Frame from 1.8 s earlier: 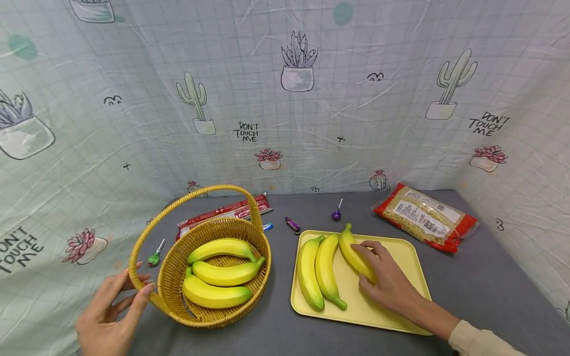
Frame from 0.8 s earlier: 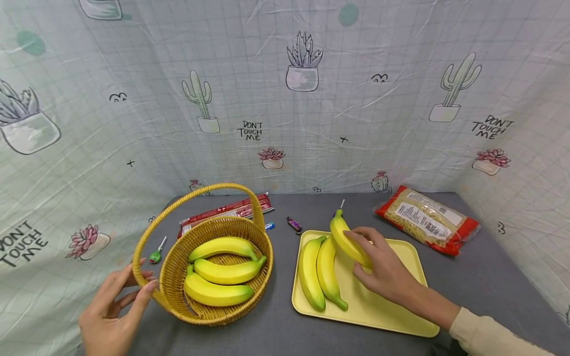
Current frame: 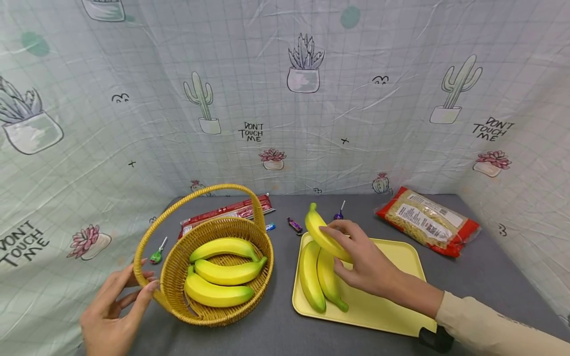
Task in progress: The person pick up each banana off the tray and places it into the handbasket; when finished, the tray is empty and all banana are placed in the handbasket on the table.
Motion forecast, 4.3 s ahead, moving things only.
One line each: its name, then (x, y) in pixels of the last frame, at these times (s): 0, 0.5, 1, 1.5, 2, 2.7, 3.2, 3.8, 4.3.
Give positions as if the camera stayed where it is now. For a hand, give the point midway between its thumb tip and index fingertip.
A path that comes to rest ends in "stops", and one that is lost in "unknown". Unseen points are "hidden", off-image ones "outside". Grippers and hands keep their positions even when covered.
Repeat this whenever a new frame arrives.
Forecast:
yellow banana: (325, 238) (305, 240) (278, 251) (241, 259) (214, 267) (212, 280) (219, 286) stops
right hand: (327, 245) (308, 249) (280, 258) (244, 267) (216, 267) (208, 277) (225, 271) (259, 265) (290, 258)

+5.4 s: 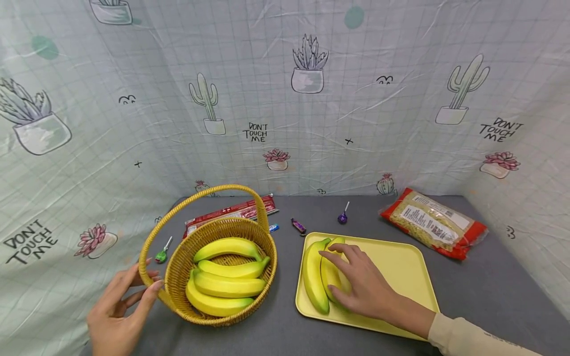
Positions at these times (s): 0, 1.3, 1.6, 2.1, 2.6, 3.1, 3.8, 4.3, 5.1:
yellow banana: (330, 273) (349, 266) (349, 265) (348, 263) (344, 253) (337, 247) (323, 244) (305, 244) (266, 247)
right hand: (323, 270) (348, 269) (350, 266) (349, 264) (345, 257) (337, 251) (324, 250) (307, 249) (270, 253)

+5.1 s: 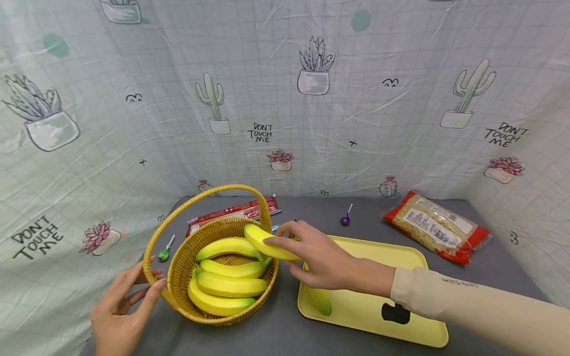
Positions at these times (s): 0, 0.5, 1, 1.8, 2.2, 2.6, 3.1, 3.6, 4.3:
yellow banana: (270, 246) (242, 246) (221, 252) (220, 256) (226, 244) (236, 246) stops
right hand: (274, 253) (250, 252) (224, 256) (217, 259) (222, 269) (231, 278) (251, 263) (272, 262) (292, 274)

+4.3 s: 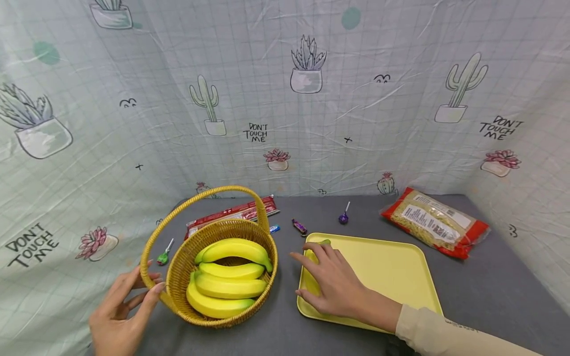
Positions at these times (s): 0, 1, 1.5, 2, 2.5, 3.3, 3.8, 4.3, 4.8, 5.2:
yellow banana: (311, 277) (323, 268) (321, 267) (322, 264) (323, 262) (320, 245) (304, 245) (290, 252) (262, 251) (239, 250)
right hand: (290, 274) (325, 271) (323, 269) (322, 267) (323, 264) (318, 251) (305, 252) (291, 257) (266, 256) (243, 255)

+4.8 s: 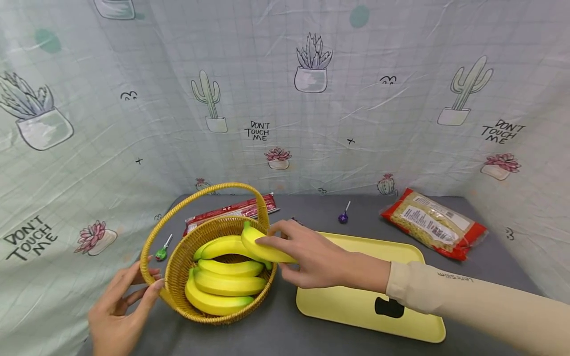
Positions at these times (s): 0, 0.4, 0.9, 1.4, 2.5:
yellow banana: (264, 249) (241, 248) (227, 246) (222, 262) (230, 265)
right hand: (267, 254) (245, 254) (228, 250) (222, 263) (239, 256)

